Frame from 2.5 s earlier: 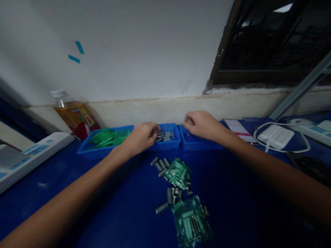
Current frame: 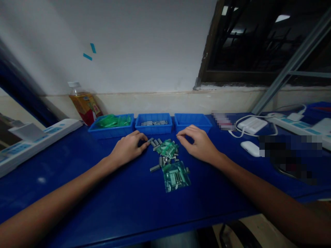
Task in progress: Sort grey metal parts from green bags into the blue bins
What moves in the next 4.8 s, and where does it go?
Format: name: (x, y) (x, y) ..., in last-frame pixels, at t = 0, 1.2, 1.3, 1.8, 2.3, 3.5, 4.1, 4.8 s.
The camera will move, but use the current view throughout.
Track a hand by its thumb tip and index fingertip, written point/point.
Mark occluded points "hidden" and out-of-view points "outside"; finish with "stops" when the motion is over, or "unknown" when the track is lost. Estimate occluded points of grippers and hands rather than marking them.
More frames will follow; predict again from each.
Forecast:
green plastic bag of parts: (168, 148) (168, 148) (168, 148) (166, 151) (167, 147) (163, 143) (160, 143) (94, 105)
grey metal sleeve: (150, 141) (151, 123) (152, 117) hidden hidden hidden hidden hidden
left hand: (149, 143)/(147, 141) (151, 126)/(150, 124) (151, 120)/(149, 120) (158, 142)/(162, 138) (164, 149)/(163, 137) (159, 142)/(155, 135) (155, 143)/(157, 141) (92, 107)/(93, 103)
right hand: (179, 138)/(177, 141) (165, 141)/(163, 134) (168, 140)/(166, 135) (165, 148)/(164, 144) (166, 145)/(163, 135) (170, 137)/(172, 136) (167, 146)/(164, 144) (167, 145)/(163, 138)

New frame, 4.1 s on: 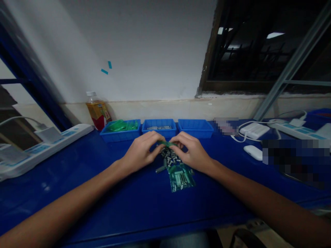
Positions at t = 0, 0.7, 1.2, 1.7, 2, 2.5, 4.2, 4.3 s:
green plastic bag of parts: (166, 144) (107, 111) (114, 122) (119, 125) hidden hidden hidden hidden
left hand: (161, 144)/(163, 142) (105, 113)/(106, 110) (113, 118)/(116, 116) (120, 120)/(121, 120) (157, 163)/(156, 156) (158, 152)/(157, 151) (163, 154)/(170, 153) (164, 156)/(166, 154)
right hand: (172, 147)/(170, 145) (172, 146)/(169, 140) (170, 148)/(168, 143) (170, 150)/(168, 146) (171, 148)/(169, 146) (165, 158)/(161, 156) unknown

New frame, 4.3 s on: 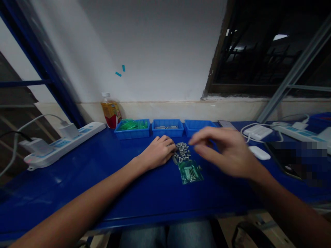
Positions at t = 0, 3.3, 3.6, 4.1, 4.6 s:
left hand: (174, 153)/(175, 151) (168, 141)/(166, 141) (167, 140)/(164, 142) (171, 156)/(174, 153) (167, 151)/(166, 151)

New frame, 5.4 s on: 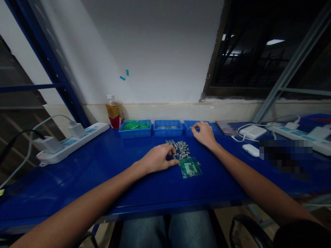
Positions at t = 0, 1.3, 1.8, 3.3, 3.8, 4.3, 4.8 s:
left hand: (178, 161)/(175, 154) (169, 137)/(168, 136) (167, 127)/(166, 124) (173, 144)/(177, 140) (170, 148)/(174, 146) (173, 153)/(174, 153) (175, 140)/(173, 141)
right hand: (191, 128)/(192, 130) (174, 136)/(173, 136) (171, 145)/(172, 144) (178, 135)/(177, 142) (180, 142)/(177, 142) (180, 141)/(176, 142) (180, 136)/(180, 137)

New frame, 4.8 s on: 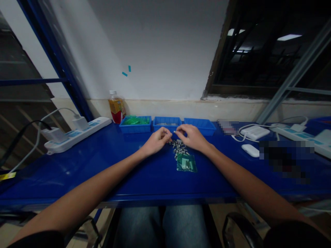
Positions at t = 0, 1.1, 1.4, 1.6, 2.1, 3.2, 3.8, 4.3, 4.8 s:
left hand: (172, 136)/(171, 137) (172, 138)/(173, 134) (172, 148)/(174, 147) (171, 148)/(173, 146) (172, 134)/(167, 132) (170, 131)/(172, 131) (171, 144)/(172, 144) (172, 134)/(170, 132) (172, 142)/(174, 142)
right hand: (177, 133)/(177, 134) (176, 133)/(176, 133) (189, 125)/(190, 127) (191, 125)/(192, 127) (171, 138)/(169, 136) (171, 135)/(171, 133) (187, 125)/(189, 127) (173, 137)/(172, 136) (188, 124)/(190, 126)

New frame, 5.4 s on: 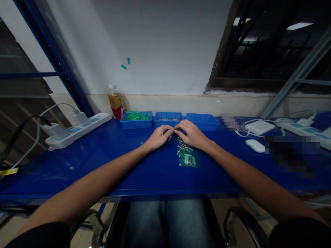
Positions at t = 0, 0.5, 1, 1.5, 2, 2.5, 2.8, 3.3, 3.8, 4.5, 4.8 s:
left hand: (174, 130)/(175, 134) (175, 141)/(176, 141) (173, 130)/(170, 131) (179, 144)/(180, 142) (174, 132)/(172, 131) (177, 141)/(182, 138) (177, 141)/(178, 139) (176, 133)/(174, 133) (174, 128)/(172, 129) (178, 144)/(179, 144) (176, 133)/(174, 134)
right hand: (176, 132)/(174, 132) (194, 119)/(195, 122) (175, 135)/(174, 132) (194, 117)/(195, 121) (179, 131)/(179, 128) (188, 121)/(189, 125) (192, 120)/(195, 123) (185, 126)/(187, 123) (176, 131)/(175, 131) (191, 120)/(193, 123) (177, 129)/(178, 128)

